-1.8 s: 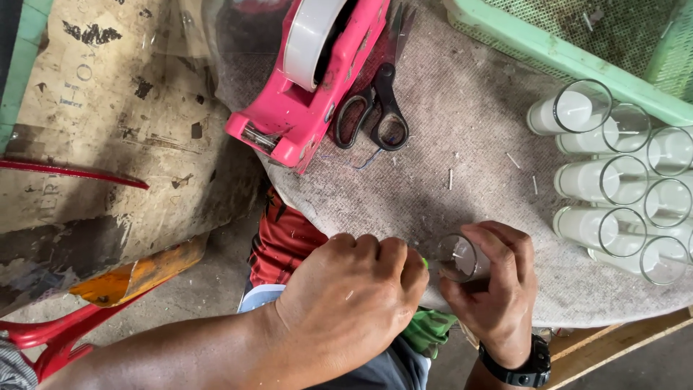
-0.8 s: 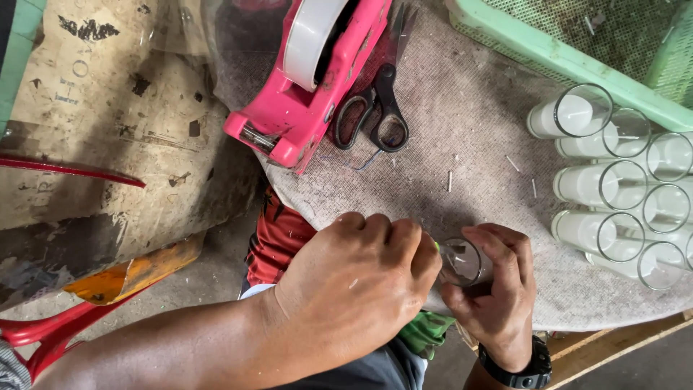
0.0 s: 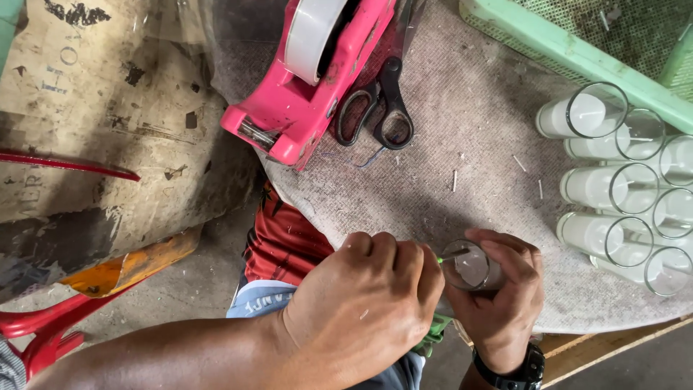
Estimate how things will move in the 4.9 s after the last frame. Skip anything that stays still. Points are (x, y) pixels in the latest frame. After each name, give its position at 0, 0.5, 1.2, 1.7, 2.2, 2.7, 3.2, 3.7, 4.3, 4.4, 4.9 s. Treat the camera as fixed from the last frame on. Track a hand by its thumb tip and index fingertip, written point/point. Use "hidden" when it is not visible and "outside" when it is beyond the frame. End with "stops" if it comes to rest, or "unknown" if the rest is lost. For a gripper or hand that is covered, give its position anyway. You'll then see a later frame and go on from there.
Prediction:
green utility knife: (440, 260) (448, 254) (436, 252) (442, 244) (437, 240) (446, 249) (451, 247) (449, 247) (441, 260) (444, 261) (342, 239)
small white candle in a glass: (471, 265) (476, 267) (475, 265) (472, 261) (471, 258) (474, 261) (478, 263) (479, 262) (548, 282) (549, 281) (461, 272)
left hand: (420, 280)/(414, 260) (422, 274)/(430, 247) (411, 272)/(415, 247) (416, 264)/(422, 235) (413, 258)/(415, 232) (419, 265)/(422, 243) (429, 261)/(433, 239) (422, 265)/(429, 240) (393, 263)/(423, 244) (396, 267)/(424, 240) (328, 252)/(329, 233)
right hand: (444, 261)/(488, 248) (447, 265)/(502, 253) (442, 263)/(500, 247) (444, 261)/(498, 243) (445, 259)/(496, 240) (445, 262)/(497, 238) (450, 254)/(496, 237) (453, 258)/(496, 238) (519, 305)/(567, 265) (511, 299)/(571, 264) (434, 276)/(480, 241)

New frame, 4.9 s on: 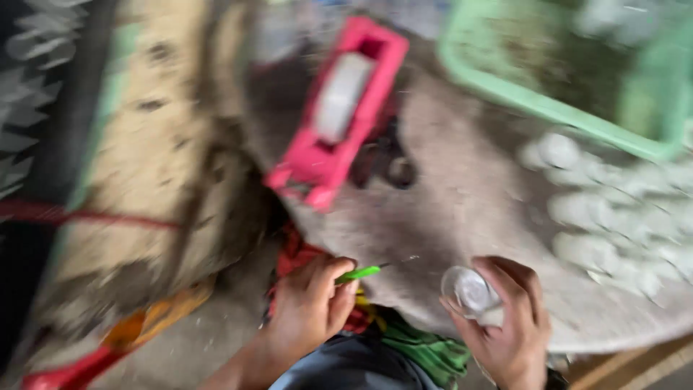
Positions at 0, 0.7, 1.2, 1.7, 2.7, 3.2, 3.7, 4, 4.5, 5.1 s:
green utility knife: (364, 272) (241, 291) (243, 287) (243, 286) (245, 285) (246, 285) (247, 286) (246, 285) (253, 289) (245, 267)
small white candle in a glass: (471, 291) (243, 297) (238, 266) (230, 273) (241, 282) (297, 304) (275, 319) (273, 341) (337, 301) (483, 261)
left hand: (353, 284)/(352, 267) (240, 303)/(238, 305) (242, 299)/(243, 299) (245, 297)/(242, 293) (244, 298)/(242, 297) (247, 294)/(243, 297) (248, 298)/(246, 297) (247, 296)/(244, 298) (253, 294)/(253, 296) (246, 276)/(238, 272)
right hand: (448, 298)/(483, 263) (235, 308)/(239, 264) (242, 273)/(232, 240) (216, 274)/(225, 255) (232, 304)/(236, 253) (297, 319)/(290, 273) (265, 334)/(268, 285) (249, 351)/(252, 342) (323, 316)/(324, 280) (461, 280)/(482, 232)

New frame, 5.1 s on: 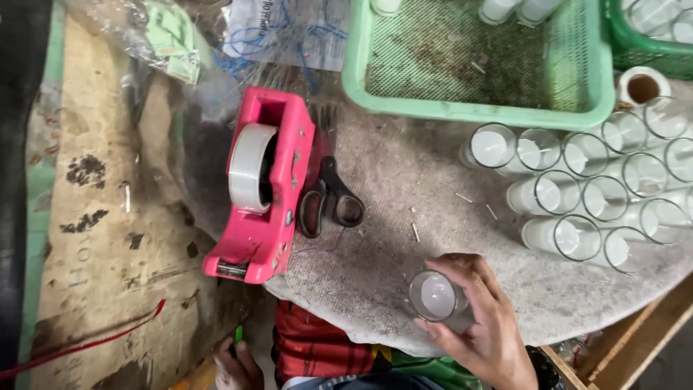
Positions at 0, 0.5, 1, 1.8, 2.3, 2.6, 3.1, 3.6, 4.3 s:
green utility knife: (238, 335) (291, 319) (410, 339) (407, 350) (408, 370) (428, 383) (423, 388) (424, 387) (429, 375)
small white candle in a glass: (436, 296) (471, 305) (482, 341) (477, 343) (485, 344) (474, 361) (473, 373) (476, 368) (471, 373)
left hand: (241, 345)/(233, 342) (292, 336)/(285, 326) (394, 337)/(385, 325) (389, 352)/(378, 332) (382, 365)/(390, 354) (404, 384)/(406, 371) outside/(406, 379) outside/(404, 379) outside/(408, 371)
right hand: (419, 323)/(430, 264) (459, 334)/(468, 273) (516, 340)/(459, 273) (515, 342)/(452, 274) (472, 344)/(486, 310) (467, 358)/(478, 333) (464, 374)/(477, 343) (470, 366)/(474, 334) (460, 381)/(468, 324)

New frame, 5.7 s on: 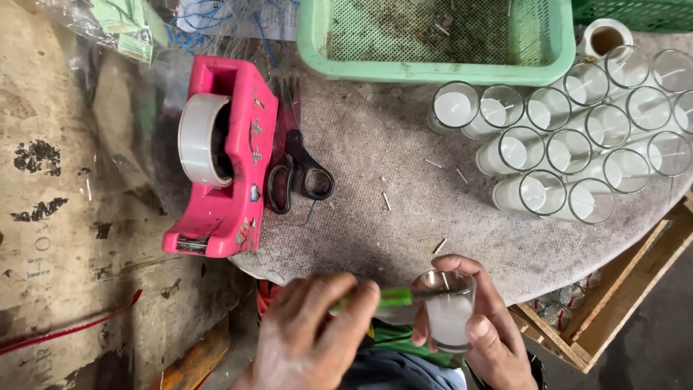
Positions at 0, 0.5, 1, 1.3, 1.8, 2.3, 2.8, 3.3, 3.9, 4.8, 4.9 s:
green utility knife: (392, 297) (328, 263) (356, 307) (332, 308) (304, 310) (338, 252) (313, 246) (321, 213) (301, 219) (368, 247) (379, 254)
small white candle in a glass: (448, 311) (445, 291) (451, 304) (456, 328) (464, 339) (441, 189) (462, 147) stops
small white candle in a glass: outside outside outside outside outside outside outside outside (414, 213) (436, 243) (449, 240)
left hand: (364, 300)/(370, 292) (314, 275)/(305, 262) (324, 306)/(337, 301) (303, 307)/(316, 304) (276, 300)/(290, 287) (335, 252)/(332, 244) (313, 253)/(313, 240) (318, 231)/(311, 207) (301, 235)/(299, 214) (352, 258)/(352, 239) (362, 266)/(363, 243)
right hand: (475, 323)/(436, 264) (424, 301)/(452, 257) (430, 304)/(444, 277) (433, 324)/(464, 285) (442, 355)/(457, 290) (433, 204)/(462, 151) (433, 119)/(461, 93) outside (473, 211)/(460, 199) (467, 265)/(469, 199) (499, 261)/(472, 196)

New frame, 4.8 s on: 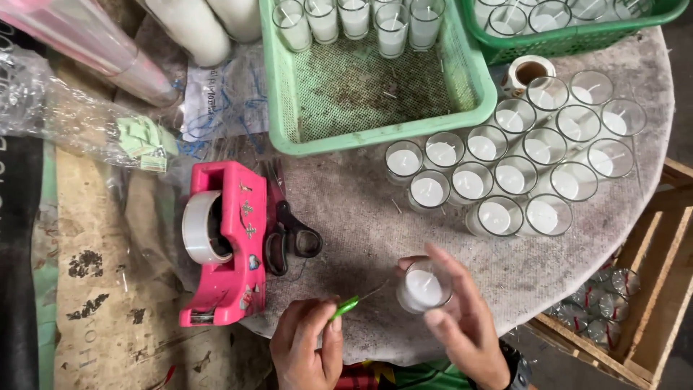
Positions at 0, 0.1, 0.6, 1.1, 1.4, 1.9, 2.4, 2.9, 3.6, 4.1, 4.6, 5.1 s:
green utility knife: (346, 307) (355, 312) (338, 336) (337, 329) (337, 338) (326, 339) (323, 337) (323, 336) (333, 330) (339, 342) (330, 331) (335, 336)
small white candle in a glass: (423, 287) (435, 283) (407, 316) (406, 323) (410, 323) (413, 324) (411, 325) (411, 326) (418, 324) (424, 323) stops
left hand: (333, 319)/(331, 301) (342, 325)/(340, 304) (336, 343)/(322, 328) (317, 338)/(318, 329) (313, 346)/(317, 335) (309, 346)/(304, 340) (323, 344)/(299, 343) (322, 343)/(300, 338) (314, 341)/(311, 341) (315, 348)/(311, 361) (315, 344)/(311, 355) (319, 348)/(316, 361)
right hand: (430, 310)/(428, 247) (453, 302)/(432, 244) (395, 340)/(398, 284) (395, 356)/(388, 301) (399, 358)/(392, 302) (400, 357)/(394, 303) (399, 358)/(393, 304) (396, 358)/(391, 304) (398, 360)/(389, 304) (398, 363)/(395, 306) stops

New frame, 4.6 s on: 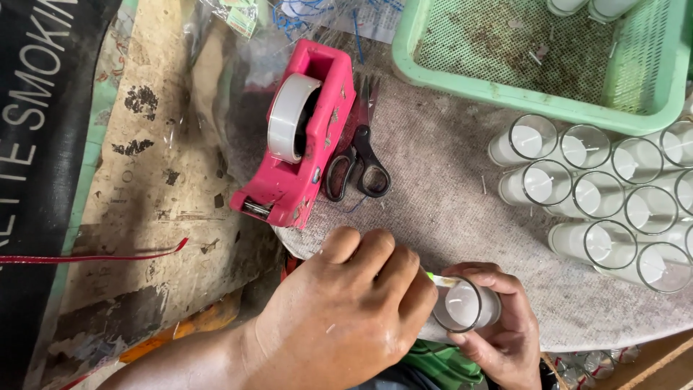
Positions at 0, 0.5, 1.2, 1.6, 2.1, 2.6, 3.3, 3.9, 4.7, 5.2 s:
green utility knife: (432, 277) (436, 285) (429, 286) (413, 277) (456, 281) (390, 278) (389, 296) (390, 288) (408, 281) (432, 283)
small white candle in a glass: (466, 304) (466, 306) (461, 314) (479, 296) (502, 301) (463, 305) (459, 302) (462, 297) (471, 296) (492, 295)
left hand: (410, 284)/(398, 292) (415, 290)/(400, 300) (412, 294)/(400, 289) (410, 285)/(384, 270) (446, 292)/(434, 276) (364, 277)/(379, 266) (373, 296)/(368, 281) (372, 296)/(367, 281) (393, 285)/(386, 264) (412, 284)/(408, 265)
right hand: (455, 334)/(469, 282) (460, 338)/(465, 281) (459, 344)/(459, 283) (490, 324)/(481, 262) (552, 297)/(494, 256) (446, 304)/(468, 273) (436, 293)/(454, 274) (440, 295)/(452, 273) (442, 304)/(481, 255) (470, 313)/(506, 276)

